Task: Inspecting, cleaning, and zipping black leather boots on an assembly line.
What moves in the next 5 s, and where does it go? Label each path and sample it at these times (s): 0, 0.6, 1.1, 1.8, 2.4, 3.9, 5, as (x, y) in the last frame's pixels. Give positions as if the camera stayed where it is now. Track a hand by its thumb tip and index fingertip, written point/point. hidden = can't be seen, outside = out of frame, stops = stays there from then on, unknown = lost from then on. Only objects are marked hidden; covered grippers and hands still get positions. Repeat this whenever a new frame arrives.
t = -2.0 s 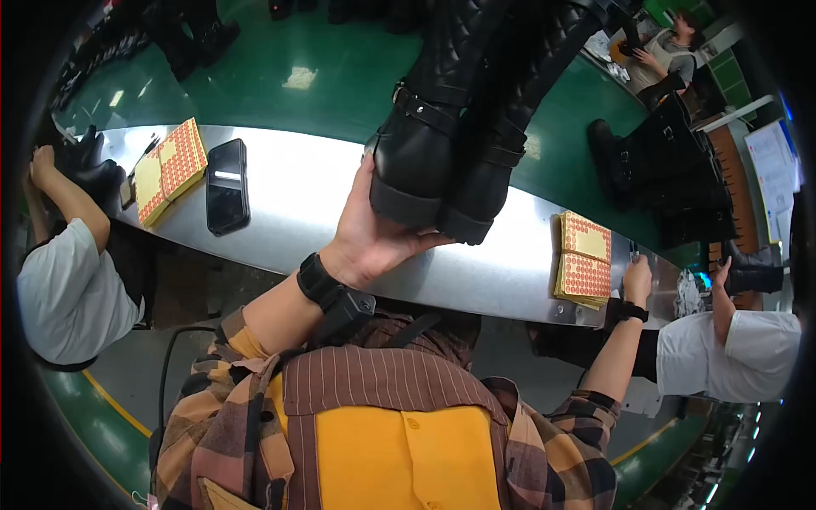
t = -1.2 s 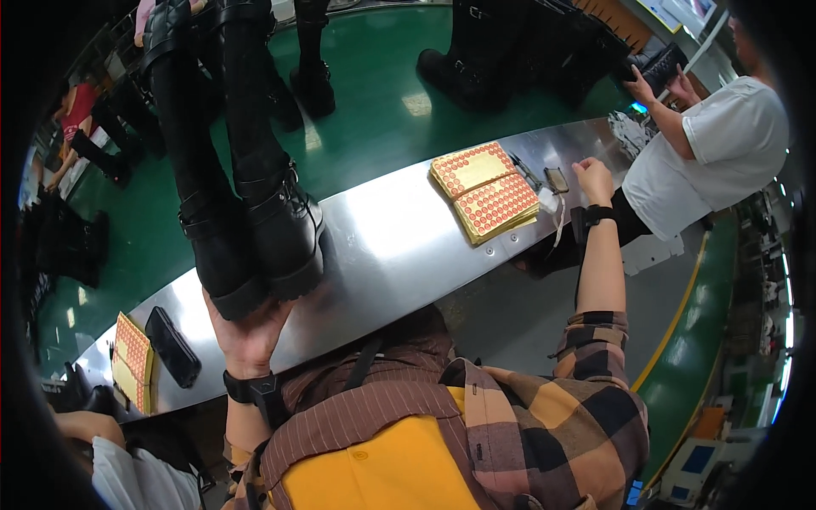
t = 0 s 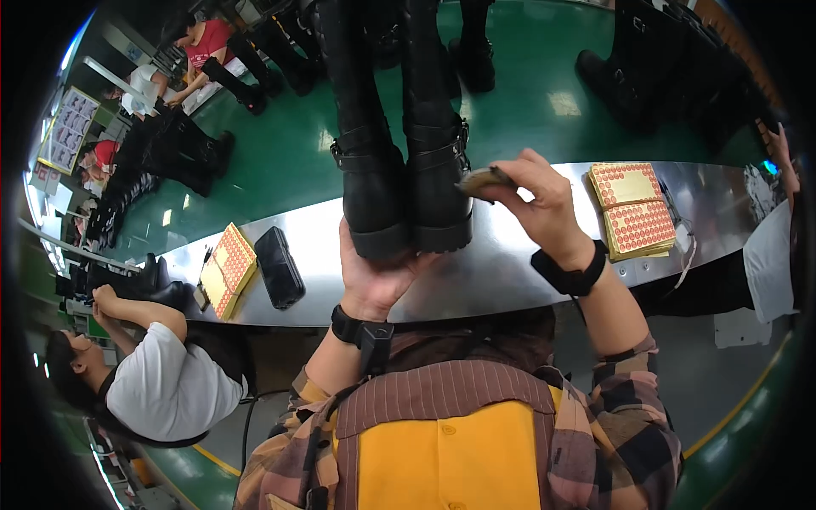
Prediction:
black quilted buckle boot: (362, 134) (365, 130) (356, 134) (357, 132) (363, 170) (576, 250) (353, 117)
black quilted buckle boot: (431, 127) (436, 117) (424, 119) (429, 113) (487, 142) (492, 124) (504, 74)
small brown cleaning block: (485, 181) (542, 168) (464, 188) (570, 209) (559, 225) hidden hidden
left hand: (349, 207)/(404, 186) (350, 200)/(410, 180) (346, 201)/(401, 181) (346, 210)/(398, 187) (416, 272)/(385, 231) (384, 213)/(423, 197) (321, 222)/(361, 194)
right hand: (489, 191)/(492, 173) (528, 157)/(555, 176) (469, 199)/(474, 191) (572, 212)/(587, 212) (423, 279)/(429, 237) (530, 215)/(513, 206) (566, 195)/(535, 180)

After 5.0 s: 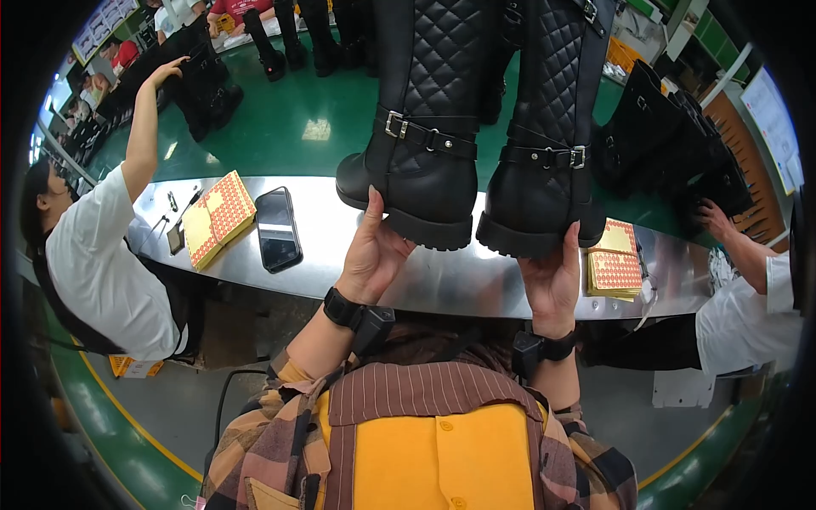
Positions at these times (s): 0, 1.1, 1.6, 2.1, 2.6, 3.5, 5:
black quilted buckle boot: (427, 108) (426, 93) (427, 99) (473, 125) (466, 146) (446, 130) (446, 125)
black quilted buckle boot: (551, 121) (546, 107) (549, 114) (540, 171) stops
small brown cleaning block: hidden hidden hidden hidden (563, 252) (449, 251) (588, 290)
left hand: (367, 189)/(402, 178) (374, 198)/(398, 183) (377, 204)/(396, 184) (398, 208)/(423, 198) (396, 209)/(423, 204) (363, 222)/(350, 192) (363, 202)/(380, 187)
right hand: (579, 226)/(552, 210) (569, 231)/(543, 212) (566, 232)/(542, 215) (565, 234)/(577, 218) (568, 249)/(578, 240) (441, 249)/(469, 257) (581, 282)/(587, 283)

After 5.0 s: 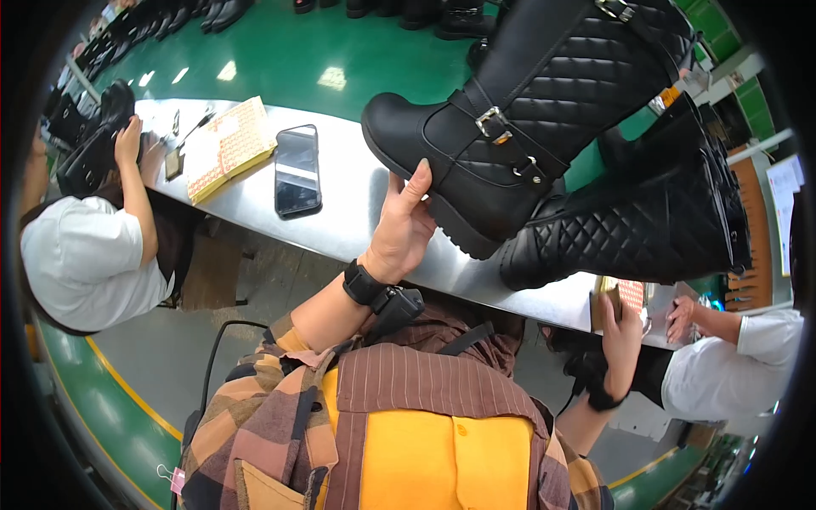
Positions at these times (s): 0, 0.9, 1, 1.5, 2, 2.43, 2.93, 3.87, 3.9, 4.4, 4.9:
black quilted buckle boot: (529, 108) (537, 138) (538, 132) (535, 138) (516, 143) (461, 138) (595, 200) (512, 99) (512, 100) (513, 84) (509, 89)
black quilted buckle boot: (625, 223) (628, 204) (625, 200) (608, 190) (587, 205) (547, 183) (701, 219) (614, 157) (613, 157) (621, 137) (625, 136)
small brown cleaning block: (606, 306) (597, 287) stops
left hand: (420, 162)/(434, 150) (516, 234)/(491, 149) (516, 226)/(488, 142) (494, 243)/(495, 171) (460, 244)/(485, 193) (438, 181)/(439, 176) (455, 182)/(473, 185) (433, 170)/(463, 164) (432, 170)/(463, 164) (431, 180)/(455, 166) (428, 185)/(449, 170)
right hand: (602, 297)/(604, 299) (517, 265)/(534, 240) (517, 264)/(539, 235) (508, 262)/(525, 234) (480, 295)/(520, 247) (523, 244)/(528, 234) (542, 244)/(525, 228) (604, 259)/(582, 234) (603, 258)/(580, 234) (597, 257)/(572, 229) (592, 259)/(570, 232)

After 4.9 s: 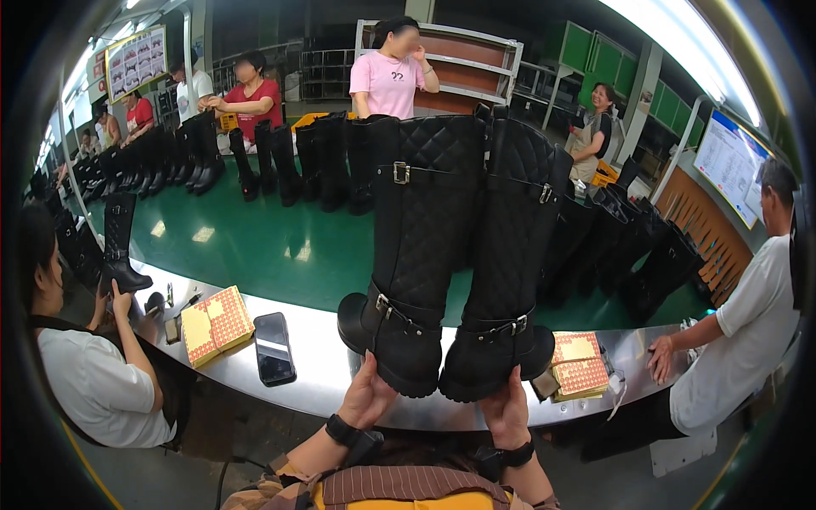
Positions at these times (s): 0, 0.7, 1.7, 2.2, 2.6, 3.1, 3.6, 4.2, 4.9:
black quilted buckle boot: (414, 261) (436, 284) (520, 310) (524, 303) (527, 312) (526, 315) (533, 307) (527, 306) (519, 311)
black quilted buckle boot: (510, 261) (505, 292) (537, 341) (547, 334) (551, 345) (540, 345) (544, 339) (543, 335) (538, 335)
pair of black tall boots: (424, 201) (424, 201) (424, 201) (424, 201) (377, 188) (329, 210) stops
pair of black tall boots: hidden hidden (459, 210) (459, 210) (459, 210) (459, 210) (459, 210) (445, 216) (402, 230)
left hand: (368, 351)/(386, 336) (390, 365)/(414, 344) (426, 313)/(433, 316) (423, 225)/(392, 204) (375, 206)/(367, 210) (333, 239)/(313, 236) (442, 225)/(444, 188) (452, 184)/(453, 184) (395, 227)/(398, 193)
right hand: (518, 367)/(496, 353) (467, 389)/(489, 355) (522, 352)/(529, 342) (529, 366)/(535, 357) (533, 378)/(542, 362) (519, 370)/(527, 356) (516, 364)/(524, 352) stops

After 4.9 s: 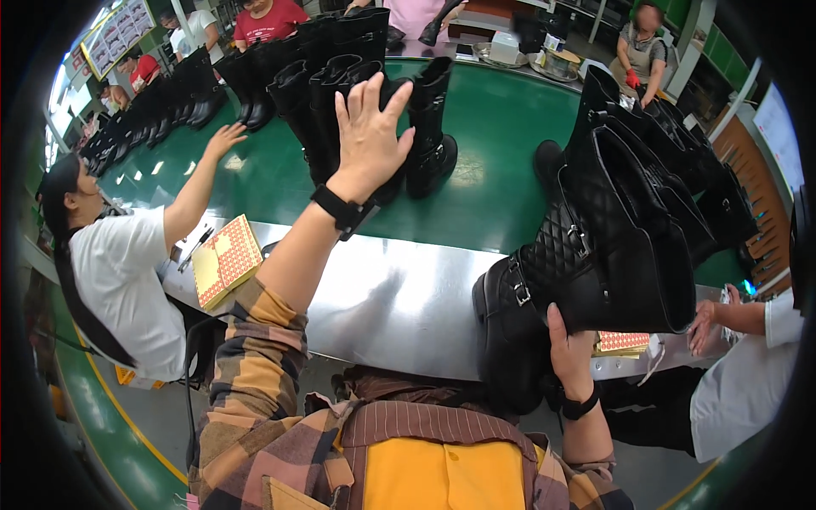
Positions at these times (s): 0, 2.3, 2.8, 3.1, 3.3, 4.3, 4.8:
black quilted buckle boot: (561, 249) (342, 127) stops
black quilted buckle boot: (580, 287) (400, 119) stops
left hand: (408, 130)/(408, 89) (413, 253)/(413, 259) (413, 253)/(414, 258) (420, 256)/(418, 262) (461, 231)/(458, 233) (496, 143)/(473, 111) (496, 150)/(508, 131)

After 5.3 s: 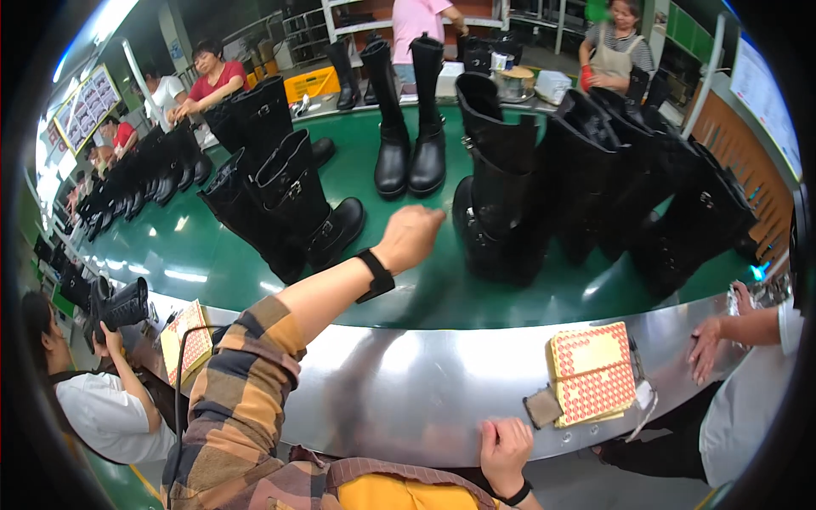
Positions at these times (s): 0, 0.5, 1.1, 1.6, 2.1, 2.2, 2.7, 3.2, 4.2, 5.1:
black quilted zip boot: (491, 172) (490, 220) (409, 362) (303, 387) (268, 407) (303, 362) (304, 338) (296, 303) (285, 355) (274, 341)
black quilted zip boot: (555, 185) (546, 217) (490, 369) (577, 358) (562, 387) stops
left hand: (429, 229)/(435, 223) (607, 188)/(577, 130) (538, 345)/(488, 281) (259, 394)/(217, 345) outside/(256, 502) outside/(258, 499) (207, 372)/(126, 348) (348, 413)/(327, 382) (230, 390)/(145, 321) (201, 335)/(212, 287)
right hand: (487, 421)/(492, 429) (484, 416)/(490, 420) (465, 426)/(527, 394) (538, 396)/(549, 379) (382, 402)/(399, 343) (344, 373)/(371, 323) (372, 348)/(372, 337) (372, 396)/(382, 407) (344, 387)/(350, 391) (348, 394)/(353, 398)

